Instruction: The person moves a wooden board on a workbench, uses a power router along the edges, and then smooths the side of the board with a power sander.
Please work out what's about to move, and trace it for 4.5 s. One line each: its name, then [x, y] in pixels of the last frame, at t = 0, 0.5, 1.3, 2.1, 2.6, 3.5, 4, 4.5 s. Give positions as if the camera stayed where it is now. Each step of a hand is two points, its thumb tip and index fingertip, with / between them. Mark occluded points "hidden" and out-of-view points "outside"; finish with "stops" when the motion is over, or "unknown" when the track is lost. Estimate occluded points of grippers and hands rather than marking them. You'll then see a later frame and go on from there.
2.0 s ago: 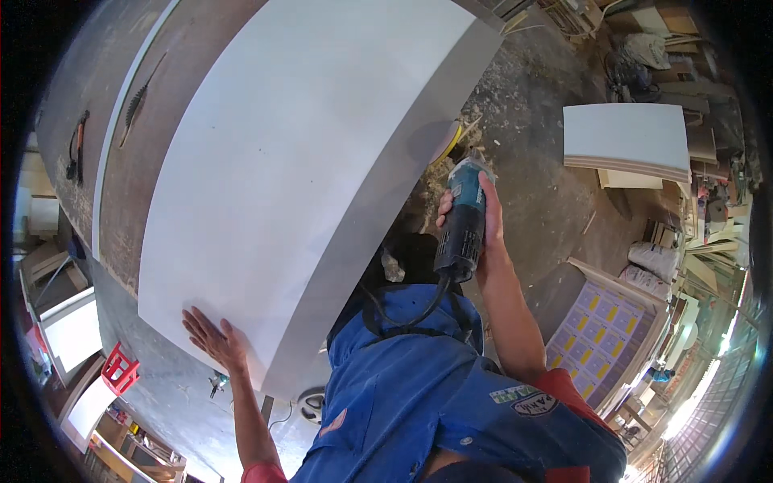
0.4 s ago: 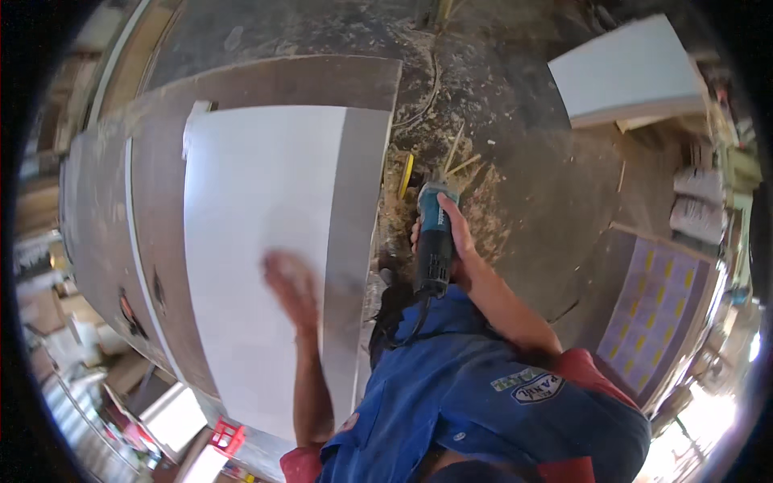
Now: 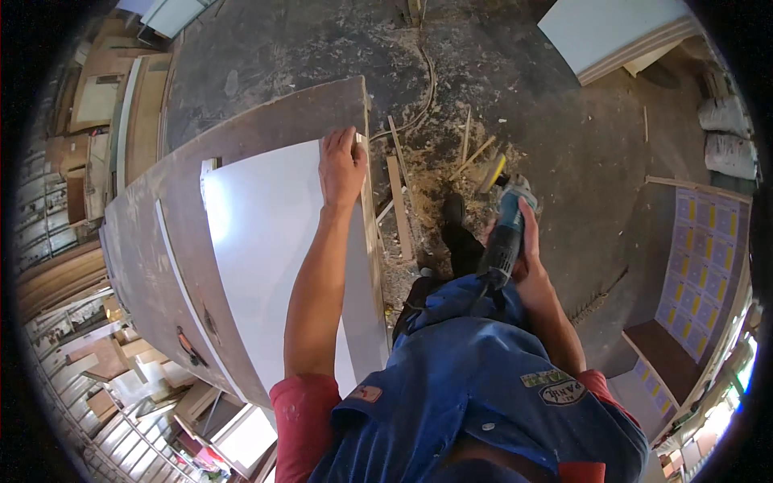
teal power sander with yellow disc: [507, 226] [533, 211] [540, 111] [398, 74] [394, 88] [392, 90] [398, 86] [402, 89]
large white board with grey strip: [285, 251] [291, 273] [319, 286] stops
left hand: [358, 147]/[352, 128] [358, 162]/[341, 137] [387, 343]/[366, 342] [377, 230]/[337, 259] stops
right hand: [523, 196]/[497, 214] [550, 191]/[526, 201] [540, 77]/[519, 108] [365, 68]/[392, 89] [365, 87]/[393, 103] [365, 88]/[390, 102] [371, 84]/[395, 100] [376, 87]/[402, 103]

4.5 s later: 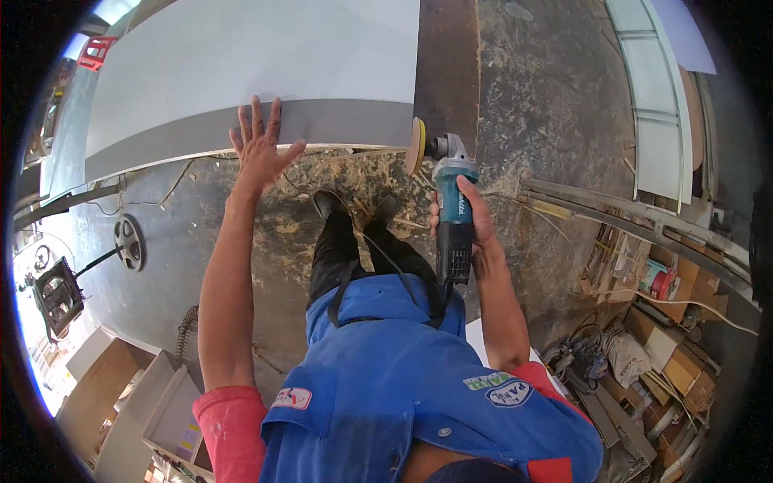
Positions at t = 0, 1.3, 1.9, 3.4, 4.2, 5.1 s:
teal power sander with yellow disc: [454, 199] [454, 187] [481, 215] [454, 204] [456, 198] [453, 205]
left hand: [302, 144]/[278, 99] [302, 151]/[277, 104] [384, 146]/[365, 99] [305, 160]/[283, 104] stops
right hand: [462, 176]/[440, 194] [461, 164]/[441, 182] [496, 197]/[470, 206] [464, 179]/[439, 197] [466, 174]/[442, 192] [461, 184]/[437, 201]

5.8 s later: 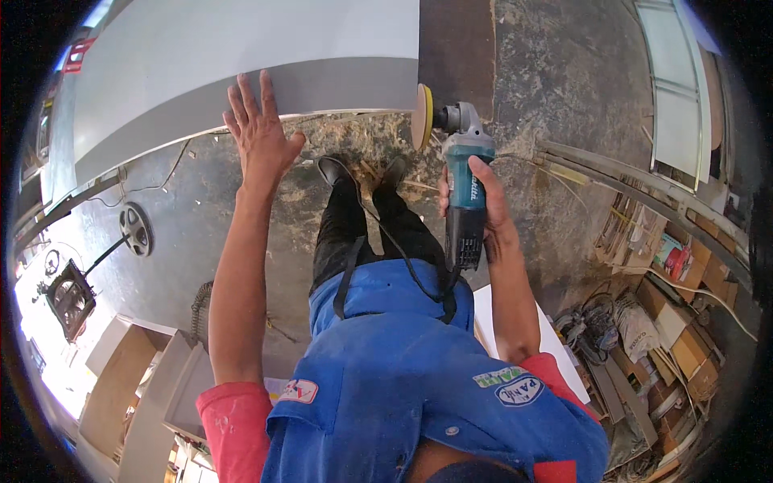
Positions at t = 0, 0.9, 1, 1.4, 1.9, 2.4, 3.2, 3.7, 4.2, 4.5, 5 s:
teal power sander with yellow disc: [466, 178] [493, 203] [495, 212] [498, 221] [484, 194] [470, 173] stops
right hand: [476, 156]/[449, 171] [505, 188]/[478, 192] [512, 198]/[482, 199] [517, 209]/[488, 208] [498, 177]/[468, 181] [480, 152]/[452, 163] [479, 145]/[448, 153] [478, 135]/[447, 147] stops

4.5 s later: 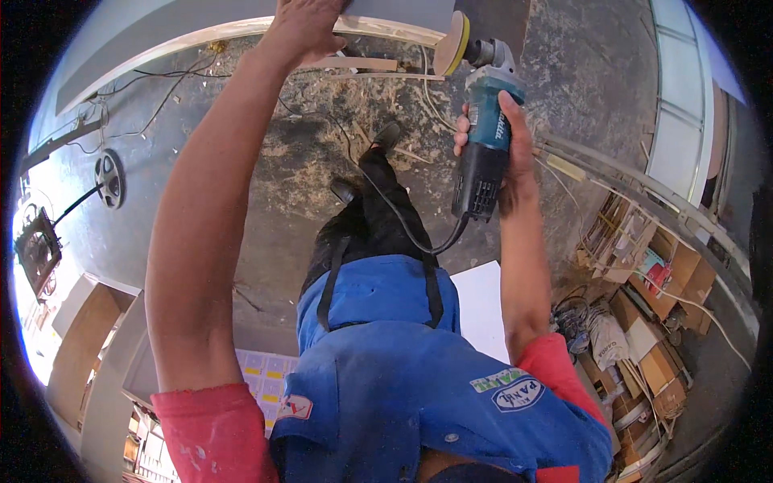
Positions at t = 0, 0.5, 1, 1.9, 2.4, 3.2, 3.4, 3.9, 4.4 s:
teal power sander with yellow disc: [489, 122] [489, 118] [489, 129] [486, 117] [525, 192] [551, 194] [542, 185] [458, 188] [344, 253]
right hand: [507, 93]/[469, 107] [508, 88]/[471, 100] [507, 103]/[470, 113] [502, 95]/[467, 107] [544, 182]/[506, 174] [584, 188]/[551, 168] [580, 181]/[547, 158] [502, 176]/[470, 163] [372, 261]/[358, 236]

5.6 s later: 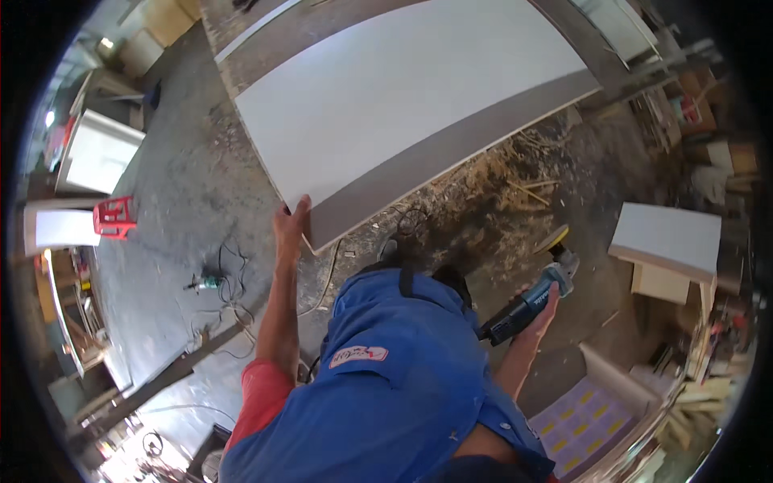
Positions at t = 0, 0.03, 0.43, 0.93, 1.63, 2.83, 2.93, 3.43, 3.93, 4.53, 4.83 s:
teal power sander with yellow disc: [539, 295] [529, 301] [465, 404] outside [94, 371] [148, 40] [157, 26] outside outside outside outside
large white board with grey strip: [393, 103] [391, 102] [412, 94] stops
left hand: [306, 197]/[303, 198] [305, 197]/[302, 198] [371, 245]/[373, 219] [388, 414]/[423, 395] [246, 355]/[265, 314] [152, 68]/[158, 63] [157, 48]/[161, 46] outside outside outside outside
right hand: [562, 285]/[543, 280] [555, 290]/[536, 286] [539, 365]/[528, 351] [488, 418]/[476, 394] [317, 341]/[307, 310] [154, 46]/[167, 47] [167, 33]/[179, 35] [229, 5]/[239, 12] [204, 57]/[205, 69] [144, 86]/[161, 81] [140, 89]/[156, 79]

